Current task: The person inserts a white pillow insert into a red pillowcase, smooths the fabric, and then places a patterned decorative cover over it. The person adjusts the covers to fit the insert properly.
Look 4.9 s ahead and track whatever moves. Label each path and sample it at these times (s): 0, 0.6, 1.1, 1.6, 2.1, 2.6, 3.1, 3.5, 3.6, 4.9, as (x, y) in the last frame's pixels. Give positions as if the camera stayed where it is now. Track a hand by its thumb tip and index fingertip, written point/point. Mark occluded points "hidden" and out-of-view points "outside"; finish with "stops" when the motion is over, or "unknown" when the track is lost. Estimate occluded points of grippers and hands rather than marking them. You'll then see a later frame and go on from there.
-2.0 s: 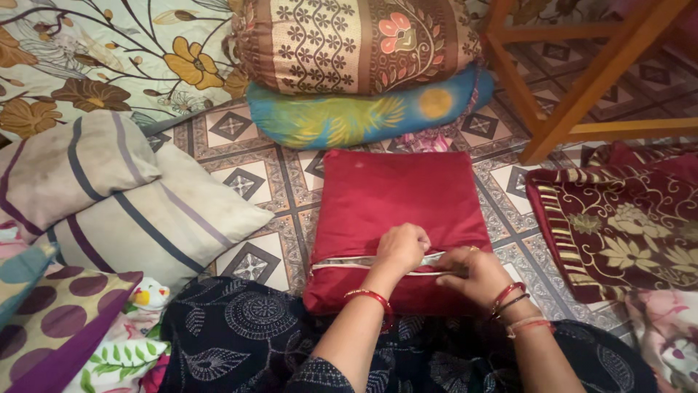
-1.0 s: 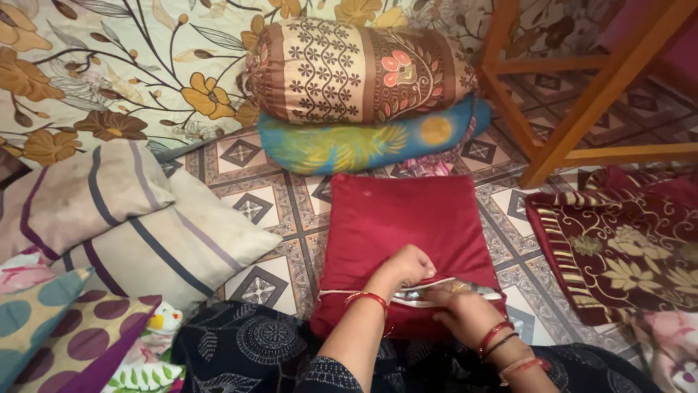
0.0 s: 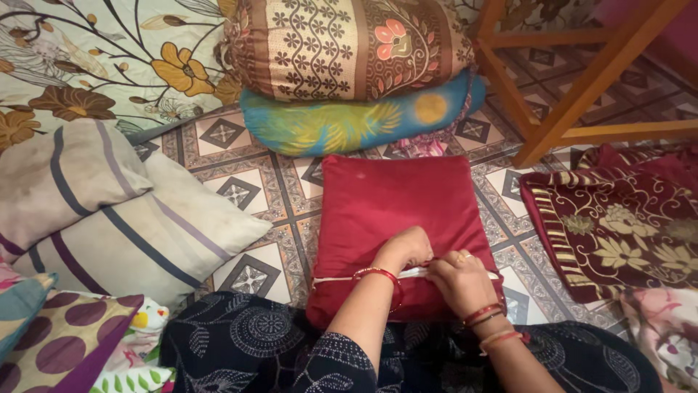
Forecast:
left hand: (425, 256)/(422, 258) (416, 264)/(418, 255) (418, 255)/(424, 249) (416, 256)/(421, 253) (414, 257)/(421, 256) (420, 263)/(422, 258) (428, 272)/(423, 261) (433, 267)/(424, 258) (435, 271)/(424, 262) (432, 265)/(434, 262)
right hand: (430, 275)/(432, 270) (447, 272)/(445, 266) (433, 280)/(434, 274) (423, 276)/(430, 267) (424, 283)/(426, 268) (423, 280)/(430, 272) (445, 282)/(447, 271) (447, 271)/(456, 266) (448, 271)/(456, 266) (468, 270)/(462, 267)

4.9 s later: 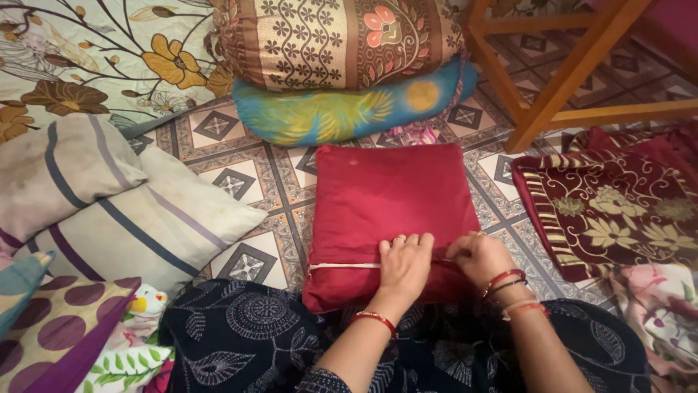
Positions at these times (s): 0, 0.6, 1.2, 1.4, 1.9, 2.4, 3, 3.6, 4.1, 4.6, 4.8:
red cushion with gold floral front: (394, 225) (392, 224) (393, 225) (392, 225) (395, 228) (395, 228) (393, 230) (402, 202) (456, 217) (427, 221) (431, 220)
left hand: (423, 250)/(424, 247) (421, 250)/(423, 247) (445, 244)/(446, 246) (446, 242)/(447, 243) (453, 250)/(451, 247) (451, 253)/(453, 249) (470, 308)/(470, 251) (465, 197)/(478, 148) (409, 166)/(397, 134) (443, 184)/(405, 158) (443, 185)/(408, 156)
right hand: (457, 254)/(452, 252) (460, 253)/(459, 247) (469, 252)/(464, 245) (464, 260)/(462, 252) (461, 247)/(464, 243) (476, 254)/(480, 249) (471, 255)/(477, 253) (491, 148)/(499, 144) (444, 169)/(470, 155) (447, 174)/(455, 148) (447, 168)/(473, 156)

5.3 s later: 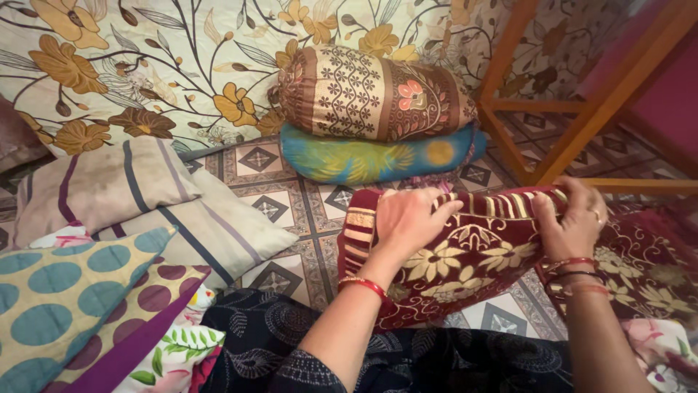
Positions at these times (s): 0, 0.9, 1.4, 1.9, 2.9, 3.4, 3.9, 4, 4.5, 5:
red cushion with gold floral front: (449, 253) (484, 238) (483, 246) (482, 247) (439, 244) (452, 264) (450, 269) (451, 272) stops
left hand: (459, 203)/(440, 203) (437, 226)/(423, 196) (511, 248)/(513, 174) (502, 248)/(485, 208) (389, 187)/(384, 174) (379, 188)/(366, 178) (447, 212)/(448, 198) (449, 221)/(445, 212) (473, 243)/(463, 207) (485, 248)/(483, 243)
right hand: (536, 197)/(553, 188) (431, 198)/(450, 189) (528, 183)/(534, 198) (591, 177)/(593, 192) (444, 218)/(477, 199) (426, 230)/(457, 219) (446, 234)/(456, 219) (457, 241)/(463, 222) (488, 247)/(512, 239) (532, 246)/(547, 228)

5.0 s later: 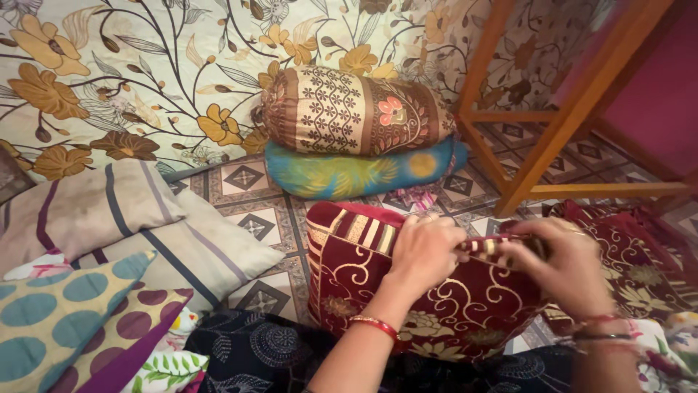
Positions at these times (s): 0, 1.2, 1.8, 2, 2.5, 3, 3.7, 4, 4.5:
red cushion with gold floral front: (428, 284) (420, 275) (413, 285) (412, 285) (413, 286) (414, 285) (416, 287) (416, 286) (419, 280)
left hand: (459, 256)/(456, 251) (419, 218)/(417, 211) (415, 228)/(418, 226) (420, 231)/(419, 227) (416, 234)/(418, 233) (429, 235)/(422, 230) (416, 235)/(424, 232) (416, 255)/(425, 243) (428, 217)/(431, 207)
right hand: (503, 251)/(516, 234) (460, 251)/(458, 241) (424, 281)/(439, 248) (425, 282)/(436, 250) (417, 283)/(430, 253) (419, 289)/(429, 260) (426, 286)/(436, 249) (438, 278)/(446, 241) (465, 233)/(466, 219)

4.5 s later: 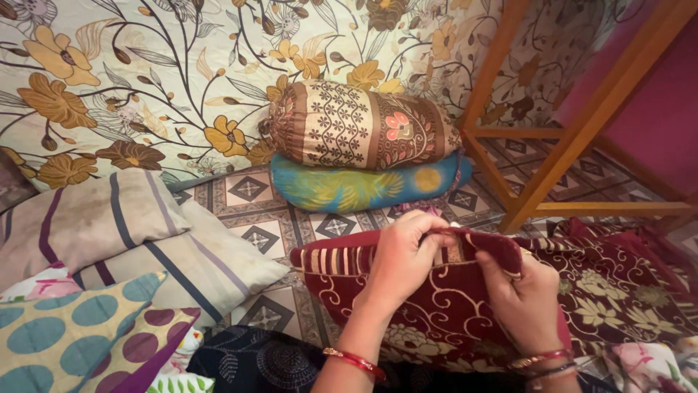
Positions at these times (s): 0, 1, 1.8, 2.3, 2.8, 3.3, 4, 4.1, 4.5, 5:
red cushion with gold floral front: (434, 300) (450, 271) (422, 289) (420, 290) (420, 288) (420, 289) (418, 287) (417, 287) (417, 286) (420, 280)
left hand: (444, 237)/(447, 227) (553, 195)/(517, 188) (435, 303)/(428, 273) (435, 303)/(425, 274) (433, 308)/(419, 277) (434, 306)/(422, 277) (433, 302)/(420, 272) (432, 298)/(420, 270) (419, 269)/(417, 257) (404, 247)/(396, 230)
right hand: (481, 253)/(481, 239) (576, 221)/(556, 229) (432, 302)/(441, 274) (433, 306)/(439, 277) (431, 306)/(439, 278) (430, 305)/(439, 279) (430, 301)/(436, 274) (432, 303)/(435, 276) (424, 278)/(422, 259) (404, 236)/(408, 223)

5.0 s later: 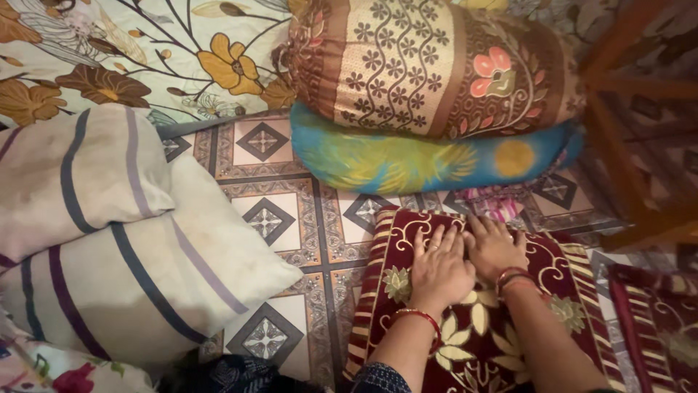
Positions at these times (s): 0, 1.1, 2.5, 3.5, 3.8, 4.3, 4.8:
red cushion with gold floral front: (480, 306) outside outside (566, 390) (555, 378) (540, 367) (532, 356)
left hand: (466, 261)/(457, 230) (571, 254)/(485, 179) (614, 320)/(560, 315) (652, 368)/(615, 329) outside/(610, 311) outside/(649, 325) outside/(646, 330)
right hand: (466, 236)/(473, 215) (659, 344)/outside (562, 344)/(577, 306) (656, 334)/(676, 324) (664, 321)/outside outside (697, 343)/outside

